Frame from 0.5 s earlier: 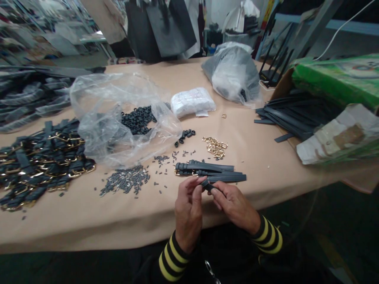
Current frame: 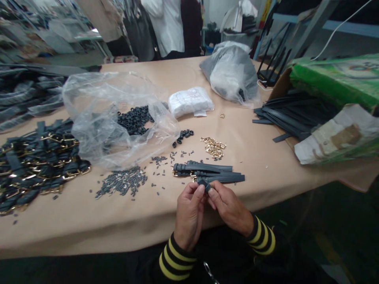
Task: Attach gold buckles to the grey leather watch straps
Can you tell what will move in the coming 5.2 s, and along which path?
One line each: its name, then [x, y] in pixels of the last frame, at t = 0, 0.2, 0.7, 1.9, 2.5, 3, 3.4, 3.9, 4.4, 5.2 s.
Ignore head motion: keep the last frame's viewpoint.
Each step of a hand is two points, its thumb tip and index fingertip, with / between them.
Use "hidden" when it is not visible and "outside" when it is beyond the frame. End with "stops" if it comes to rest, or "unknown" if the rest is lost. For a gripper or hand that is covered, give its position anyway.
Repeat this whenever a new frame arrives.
grey leather watch strap: [210, 190] [212, 187] [211, 186] [234, 170] [222, 179] [218, 189] [213, 187] [213, 185] [211, 183] [210, 185]
gold buckle: hidden hidden hidden [209, 154] [207, 178] [201, 175] [212, 186] stops
left hand: [205, 187]/[204, 189] [209, 189]/[210, 192] [212, 182]/[213, 188] [212, 156]/[210, 160] [208, 177]/[211, 178] [200, 174]/[200, 173] [213, 183]/[212, 185] [208, 186]/[210, 185] [209, 185]/[210, 185] [209, 183]/[207, 183]
right hand: [209, 190]/[207, 196] [212, 187]/[207, 178] [212, 184]/[210, 185] [224, 163]/[222, 164] [212, 182]/[215, 185] [217, 189]/[214, 188] [215, 188]/[214, 186] [213, 189]/[208, 191] [212, 187]/[211, 188] [212, 188]/[217, 183]

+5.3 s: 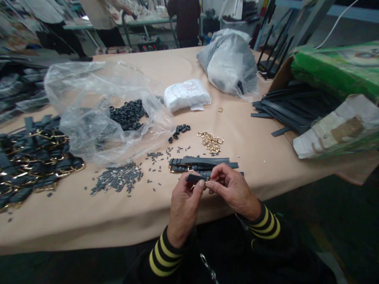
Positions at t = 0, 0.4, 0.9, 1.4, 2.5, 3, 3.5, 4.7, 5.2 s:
grey leather watch strap: [205, 182] [207, 187] [207, 192] [199, 182] [184, 167] [197, 170] [204, 173] [206, 182] [212, 190]
gold buckle: [205, 185] [206, 189] [197, 189] [183, 177] [164, 173] [176, 180] [188, 186] [189, 188] [185, 195]
small dark keeper loop: hidden hidden hidden hidden hidden [199, 175] [203, 178] [203, 186] [220, 188]
left hand: [205, 181]/[203, 180] [191, 181]/[203, 181] [203, 193]/[198, 194] [193, 179]/[188, 182] [179, 169]/[180, 175] [190, 177]/[190, 180] [200, 184]/[198, 187] [203, 190]/[204, 187] [202, 193]/[200, 198]
right hand: [206, 184]/[213, 181] [207, 189]/[214, 184] [206, 192]/[206, 190] [199, 185]/[202, 187] [182, 140]/[182, 142] [199, 175]/[201, 175] [205, 181]/[207, 180] [202, 188]/[203, 187] [221, 192]/[228, 197]

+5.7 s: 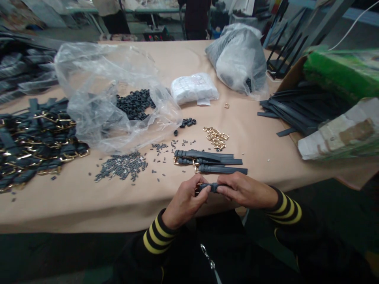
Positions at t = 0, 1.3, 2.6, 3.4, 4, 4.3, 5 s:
grey leather watch strap: [216, 188] [210, 155] [215, 153] [212, 156] stops
gold buckle: [197, 189] [192, 156] hidden [192, 159] stops
grey leather watch strap: [286, 132] [286, 132] hidden [205, 183] [208, 179] [224, 211] [224, 209]
small dark keeper loop: [214, 188] [202, 155] hidden hidden hidden hidden hidden
left hand: [210, 189]/[207, 193] [185, 151]/[185, 146] [209, 168]/[213, 160] [174, 166]/[179, 166] [177, 172]/[174, 171] [214, 207]/[214, 221] [221, 188]/[224, 200]
right hand: [219, 190]/[228, 197] [212, 159]/[210, 155] unknown

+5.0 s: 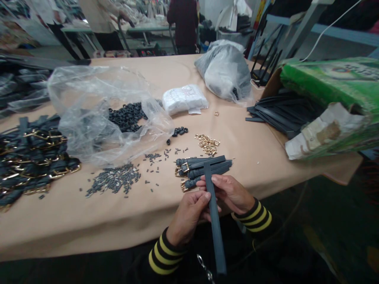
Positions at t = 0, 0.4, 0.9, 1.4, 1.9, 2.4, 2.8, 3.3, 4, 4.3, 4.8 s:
grey leather watch strap: [214, 215] [219, 203] [203, 200] [198, 186] [194, 163] [212, 150] [205, 155] [194, 159] [199, 185] [203, 189] [203, 185]
small dark keeper loop: hidden hidden hidden hidden hidden hidden [167, 134] [186, 167] [192, 185] [197, 189] [197, 186]
left hand: [212, 193]/[216, 206] [207, 191]/[207, 202] [192, 189]/[191, 186] [196, 192]/[199, 189] [193, 177]/[196, 175] [178, 150]/[182, 152] [162, 143]/[168, 144] [187, 170]/[188, 163] [193, 184]/[198, 181] [195, 190]/[200, 181] [191, 181]/[197, 178]
right hand: [212, 178]/[203, 181] [207, 183]/[199, 186] [201, 194]/[201, 195] [198, 191]/[198, 192] [197, 177]/[196, 179] [208, 149]/[208, 155] [204, 159]/[205, 165] [195, 167]/[196, 177] [205, 187]/[203, 194] [206, 190]/[201, 195] [203, 184]/[205, 195]

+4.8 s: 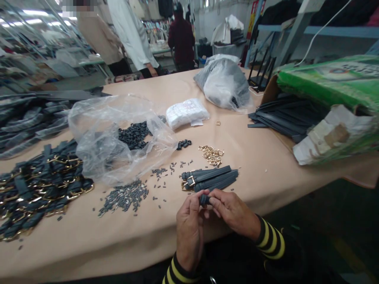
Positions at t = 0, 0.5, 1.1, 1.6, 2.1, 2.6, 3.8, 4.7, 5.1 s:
grey leather watch strap: [208, 203] [204, 197] [204, 195] [213, 182] [228, 168] [220, 174] [210, 192] [205, 193] [204, 192]
gold buckle: hidden hidden hidden hidden [207, 150] [203, 168] [210, 191] [207, 197] [205, 194]
left hand: [198, 196]/[204, 192] [202, 195]/[200, 192] [204, 195]/[202, 194] [203, 170]/[204, 175] [208, 154]/[208, 158] [204, 168]/[206, 172] [208, 188]/[206, 187] [202, 191]/[203, 193] [197, 192]/[200, 193]
right hand: [210, 199]/[213, 210] [206, 194]/[206, 207] [202, 194]/[199, 193] [216, 183]/[216, 188] [227, 168]/[227, 173] [210, 175]/[211, 179] [212, 192]/[212, 190] [210, 197]/[207, 199] [209, 196]/[207, 197]

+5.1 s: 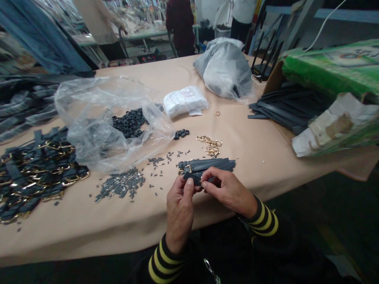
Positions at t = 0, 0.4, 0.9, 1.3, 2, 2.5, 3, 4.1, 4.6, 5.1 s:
grey leather watch strap: [200, 181] [202, 182] [200, 181] [199, 185] [209, 200] [209, 193] [200, 182] [192, 167] [198, 172] [203, 174]
gold buckle: [201, 182] [201, 184] [203, 182] [202, 187] [202, 193] [190, 189] [188, 186] [173, 178] [182, 183] [188, 186]
small dark keeper loop: hidden hidden hidden hidden hidden hidden hidden [186, 134] [199, 181] [202, 181]
left hand: [193, 180]/[196, 182] [197, 183]/[198, 182] [200, 180]/[197, 177] [199, 183]/[197, 176] [206, 199]/[203, 191] [201, 192]/[194, 196] [198, 183]/[198, 193] [181, 172]/[184, 180] [191, 179]/[192, 184] [197, 183]/[198, 188]
right hand: [205, 184]/[203, 186] [206, 185]/[205, 186] [204, 184]/[203, 178] [203, 191]/[206, 190] [205, 198]/[206, 197] [210, 201]/[209, 199] [201, 189]/[203, 190] [188, 136]/[188, 136] [198, 178]/[201, 176] [204, 182]/[205, 180]

